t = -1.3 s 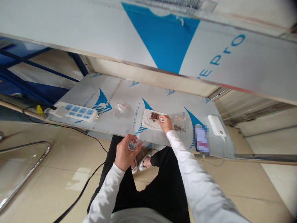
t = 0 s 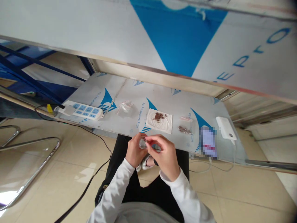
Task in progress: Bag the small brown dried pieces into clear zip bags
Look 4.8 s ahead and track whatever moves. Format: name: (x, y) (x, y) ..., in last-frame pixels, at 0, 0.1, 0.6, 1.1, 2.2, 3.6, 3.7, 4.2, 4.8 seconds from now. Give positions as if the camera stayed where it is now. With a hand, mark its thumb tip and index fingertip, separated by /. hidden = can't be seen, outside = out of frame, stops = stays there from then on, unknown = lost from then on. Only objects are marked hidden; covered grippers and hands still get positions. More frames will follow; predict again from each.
clear zip bag: (143, 144) (143, 145) (140, 144) (136, 145) (151, 154) (157, 161) (158, 161) (159, 162) (180, 148)
left hand: (149, 143)/(147, 140) (149, 144)/(148, 141) (146, 144)/(143, 140) (144, 143)/(140, 141) (154, 157)/(151, 149) (160, 158)/(158, 161) (160, 159)/(158, 160) (164, 160)/(163, 159) (154, 147)/(159, 150)
right hand: (149, 143)/(146, 140) (147, 146)/(144, 143) (152, 134)/(151, 130) (163, 118)/(161, 118) (163, 158)/(160, 157) (165, 160)/(163, 163) (166, 160)/(163, 163) (167, 160)/(166, 162) (189, 135)/(184, 131)

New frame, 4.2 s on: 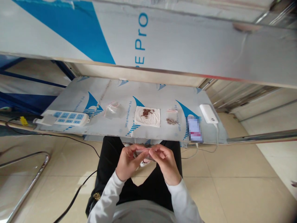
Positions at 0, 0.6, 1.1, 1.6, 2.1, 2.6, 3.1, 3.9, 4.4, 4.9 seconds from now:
clear zip bag: (146, 155) (166, 138) (172, 118) stops
clear zip bag: hidden hidden hidden (105, 113) (128, 133) (137, 146) (140, 148) (146, 154) (130, 158) (123, 159)
left hand: (148, 152)/(148, 151) (138, 142)/(144, 144) (121, 129)/(122, 138) (108, 112)/(106, 111) (128, 130)/(127, 130) (141, 148)/(142, 149) (145, 155)/(145, 152) (151, 168)/(150, 144) (139, 157)/(135, 153) (131, 157)/(128, 155)
right hand: (150, 151)/(150, 153) (169, 124)/(167, 122) (173, 115)/(178, 111) (147, 159)/(146, 151) (139, 138)/(136, 135) (142, 144)/(139, 142) (147, 144)/(148, 141) (146, 156)/(144, 148) (150, 121)/(149, 116) (145, 113)/(145, 112)

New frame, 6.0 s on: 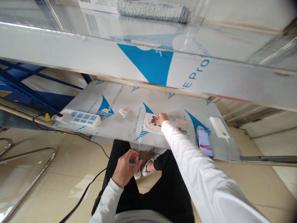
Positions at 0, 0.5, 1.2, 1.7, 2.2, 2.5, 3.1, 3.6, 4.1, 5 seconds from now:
clear zip bag: (133, 160) (133, 155) (151, 135) (152, 137) (149, 140) (143, 142) (141, 142) (137, 141) (144, 142) (145, 144)
white paper tissue: (153, 123) (153, 122) (156, 121) (156, 121) (156, 121) (156, 122) (157, 123) (156, 122) (159, 125) (159, 125)
pinch of brown dried pieces: (157, 118) (156, 116) (152, 132) (153, 133) hidden hidden hidden hidden hidden hidden
left hand: (140, 160)/(138, 157) (141, 155)/(139, 151) (156, 137)/(156, 132) (157, 139)/(157, 134) (153, 139)/(152, 135) (149, 140)/(146, 137) (147, 140)/(144, 137) (145, 139)/(141, 137) (151, 143)/(149, 138) (155, 143)/(150, 138)
right hand: (155, 119)/(156, 117) (155, 118)/(155, 117) (153, 133)/(152, 131) (154, 137)/(151, 132) (153, 135)/(149, 134) (166, 123)/(161, 120) (168, 125)/(166, 122) (163, 115)/(162, 115) (148, 143)/(145, 141) (161, 127)/(160, 128)

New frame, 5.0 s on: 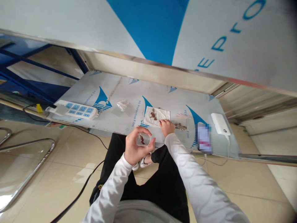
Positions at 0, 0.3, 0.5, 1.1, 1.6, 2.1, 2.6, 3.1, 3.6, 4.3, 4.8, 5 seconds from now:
clear zip bag: (143, 139) (142, 140) (143, 142) (146, 159) (152, 150) (155, 150) (155, 151) (157, 151) (161, 155) (170, 151) (183, 124) (183, 124)
left hand: (153, 138)/(148, 133) (146, 125)/(145, 121) (149, 127)/(149, 121) (159, 147)/(162, 134) (141, 133)/(149, 122) (148, 138)/(146, 136) (151, 142)/(150, 140) (155, 144)/(154, 144) (162, 148)/(159, 147) (156, 139)/(161, 142) (134, 131)/(136, 131) (125, 117)/(123, 115)
right hand: (161, 122)/(159, 122) (161, 122)/(159, 122) (161, 116)/(160, 113) (155, 140)/(152, 140) (154, 140)/(154, 138) (161, 142)/(159, 139) (158, 143)/(158, 141) (159, 147)/(158, 146) (164, 150)/(163, 151) (173, 142)/(171, 140) (188, 113)/(195, 111) (174, 120)/(179, 114)

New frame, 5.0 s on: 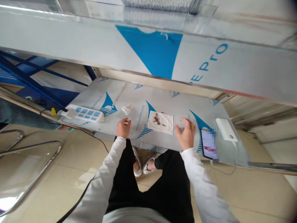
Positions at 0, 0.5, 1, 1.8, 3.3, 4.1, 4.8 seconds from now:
clear zip bag: hidden hidden (128, 111) (148, 151) (133, 159) (133, 159) (141, 152)
left hand: (130, 121)/(128, 120) (127, 113)/(127, 113) (130, 108)/(126, 111) (149, 151)/(150, 155) (139, 159)/(138, 152) (140, 158)/(138, 151) (149, 152)/(146, 145)
right hand: (178, 125)/(182, 119) (157, 161)/(156, 154) (158, 164)/(155, 159) (152, 146)/(146, 147) (161, 113)/(161, 112) (163, 113)/(163, 113) (158, 127)/(158, 127)

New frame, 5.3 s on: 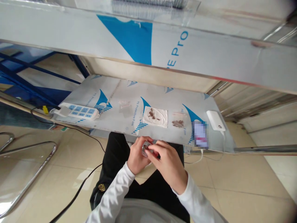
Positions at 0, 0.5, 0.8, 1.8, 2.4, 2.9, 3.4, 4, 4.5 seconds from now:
clear zip bag: (145, 151) (137, 147) (135, 148) (133, 147) (135, 141) (148, 144) stops
left hand: (151, 151)/(152, 143) (146, 147)/(142, 141) (144, 149)/(139, 142) (142, 146)/(137, 141) (143, 142)/(140, 136) (155, 149)/(150, 135) (147, 138)/(147, 139) (148, 138)/(147, 140) (148, 139)/(147, 143)
right hand: (146, 150)/(148, 155) (160, 122)/(159, 121) (159, 119)/(157, 120) (154, 118)/(152, 117) (150, 122)/(149, 119) (151, 147)/(151, 147) (153, 140)/(152, 137) (154, 140)/(153, 141) (156, 140)/(155, 141)

